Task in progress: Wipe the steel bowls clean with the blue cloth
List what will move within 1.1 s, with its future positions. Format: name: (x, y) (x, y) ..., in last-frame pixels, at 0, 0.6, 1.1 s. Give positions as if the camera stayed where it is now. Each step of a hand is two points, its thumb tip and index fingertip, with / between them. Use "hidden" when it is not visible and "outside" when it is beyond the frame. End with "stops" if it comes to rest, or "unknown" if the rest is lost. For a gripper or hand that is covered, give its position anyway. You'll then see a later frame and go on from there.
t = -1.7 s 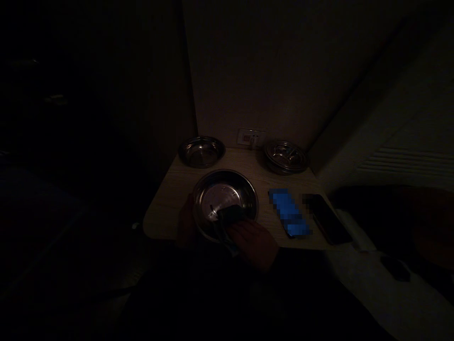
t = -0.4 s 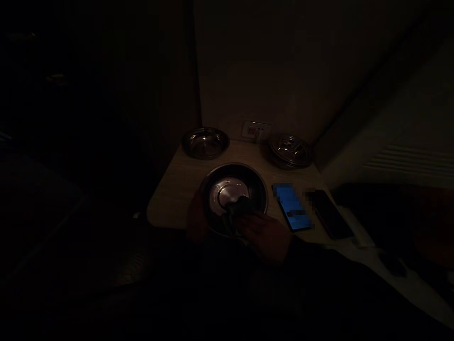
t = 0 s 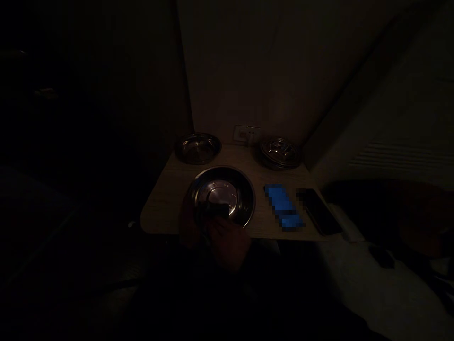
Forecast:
dark blue cloth: (214, 213) (216, 213) (232, 215)
left hand: (196, 203)/(194, 191) (193, 198)/(197, 191) (204, 195)/(206, 186)
right hand: (208, 235)/(202, 219) (210, 240)/(205, 220) (240, 237)/(229, 227)

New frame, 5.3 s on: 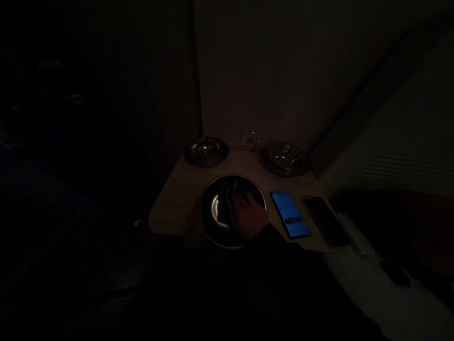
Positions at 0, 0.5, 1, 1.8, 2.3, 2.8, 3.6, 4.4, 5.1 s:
dark blue cloth: (230, 199) (218, 214) (225, 222) (233, 223) (234, 222) (234, 223) (233, 223) (229, 225) (227, 225)
right hand: (229, 207)/(226, 192) (212, 243)/(208, 226) (218, 253)/(213, 229) (238, 247)/(228, 234) (241, 249)/(229, 234) (247, 251)/(231, 235) (239, 252)/(226, 236) (225, 254)/(217, 236) (227, 249)/(217, 236)

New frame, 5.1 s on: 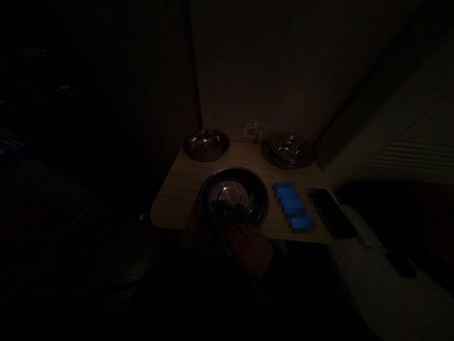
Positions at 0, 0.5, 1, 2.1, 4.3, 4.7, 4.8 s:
dark blue cloth: (229, 219) (240, 212) (219, 209) (226, 202) (225, 218) (229, 220) (229, 219)
right hand: (229, 242)/(219, 229) (240, 241)/(234, 227) (213, 234)/(209, 218) (224, 223)/(217, 206) (226, 245)/(217, 228) (231, 240)/(221, 229) (231, 239)/(222, 229)

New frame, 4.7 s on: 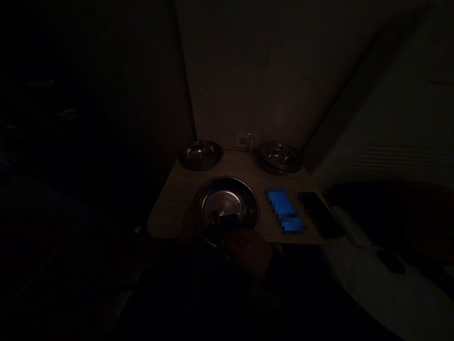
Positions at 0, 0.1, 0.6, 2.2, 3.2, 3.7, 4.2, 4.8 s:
left hand: (202, 198)/(204, 193) (196, 195)/(205, 192) (206, 207)/(206, 196) (203, 210)/(200, 198) unknown
right hand: (226, 247)/(217, 237) (227, 246)/(218, 236) (229, 249)/(220, 230) (219, 250)/(211, 229) stops

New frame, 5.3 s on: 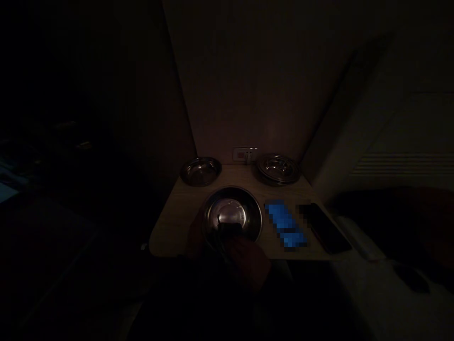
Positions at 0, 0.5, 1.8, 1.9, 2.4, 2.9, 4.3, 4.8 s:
dark blue cloth: (227, 234) (232, 224) (236, 221) (235, 222) (236, 224) (231, 226) (225, 226) (230, 227)
right hand: (227, 260)/(220, 243) (233, 246)/(226, 235) (241, 247)/(231, 231) (241, 247)/(231, 231) (240, 249)/(229, 235) (233, 251)/(224, 235) (224, 250)/(214, 236) (234, 251)/(223, 235)

